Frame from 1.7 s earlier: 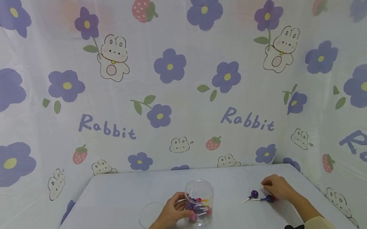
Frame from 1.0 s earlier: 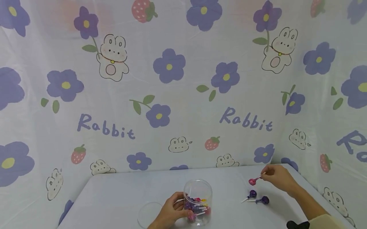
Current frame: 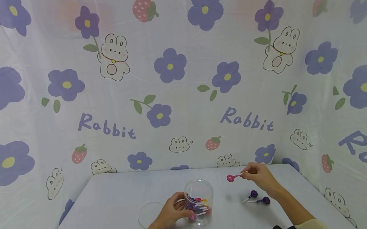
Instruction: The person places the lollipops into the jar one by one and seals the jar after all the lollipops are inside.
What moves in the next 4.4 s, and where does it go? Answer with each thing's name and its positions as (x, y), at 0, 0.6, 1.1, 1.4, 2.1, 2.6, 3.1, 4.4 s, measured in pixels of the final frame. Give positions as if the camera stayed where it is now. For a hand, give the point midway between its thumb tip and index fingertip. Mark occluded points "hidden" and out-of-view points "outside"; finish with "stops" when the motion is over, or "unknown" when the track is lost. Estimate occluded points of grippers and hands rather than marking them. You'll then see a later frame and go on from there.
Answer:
pink lollipop: (231, 178) (215, 180) (198, 189) (193, 192) (192, 200) stops
right hand: (239, 168) (225, 168) (210, 175) (203, 175) (217, 174) (230, 176) (244, 185) (248, 190)

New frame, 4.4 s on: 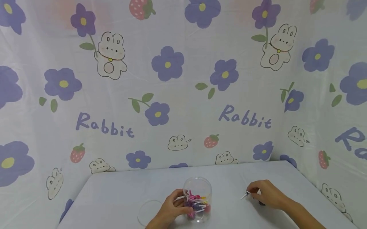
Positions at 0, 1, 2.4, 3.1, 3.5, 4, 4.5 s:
purple lollipop: (261, 202) (231, 190) (193, 191) hidden hidden hidden hidden
right hand: (246, 187) (238, 175) (201, 173) (201, 169) (205, 172) (217, 170) (232, 176)

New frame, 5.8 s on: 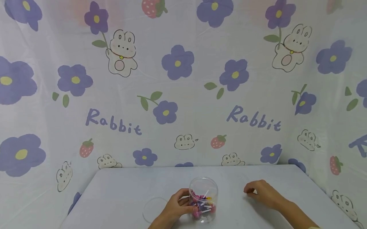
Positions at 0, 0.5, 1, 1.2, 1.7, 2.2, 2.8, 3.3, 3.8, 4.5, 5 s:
purple lollipop: (252, 193) (248, 197) (235, 193) (229, 189) (216, 178) (206, 180) (199, 193) stops
left hand: (198, 190) (198, 190) (198, 190) (198, 190) (198, 190) (198, 190) (198, 190) (198, 191) (198, 191) (164, 182) (160, 200)
right hand: (243, 187) (244, 181) (239, 178) (236, 175) (226, 165) (217, 165) (212, 166) (209, 182) (206, 192) stops

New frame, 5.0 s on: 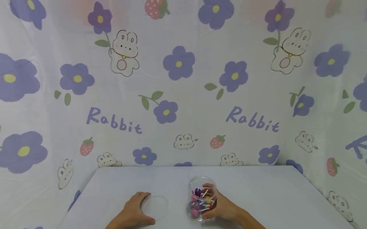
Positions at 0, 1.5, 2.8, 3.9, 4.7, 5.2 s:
clear round jar lid: (155, 207) (174, 181) (206, 188) (203, 188) stops
left hand: (160, 198) (184, 173) (217, 186) (207, 181) (205, 180) (203, 179)

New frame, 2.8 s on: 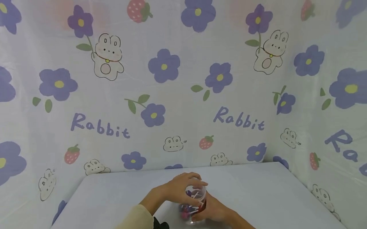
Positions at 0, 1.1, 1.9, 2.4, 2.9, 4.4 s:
left hand: (206, 186) (197, 181) (194, 181) stops

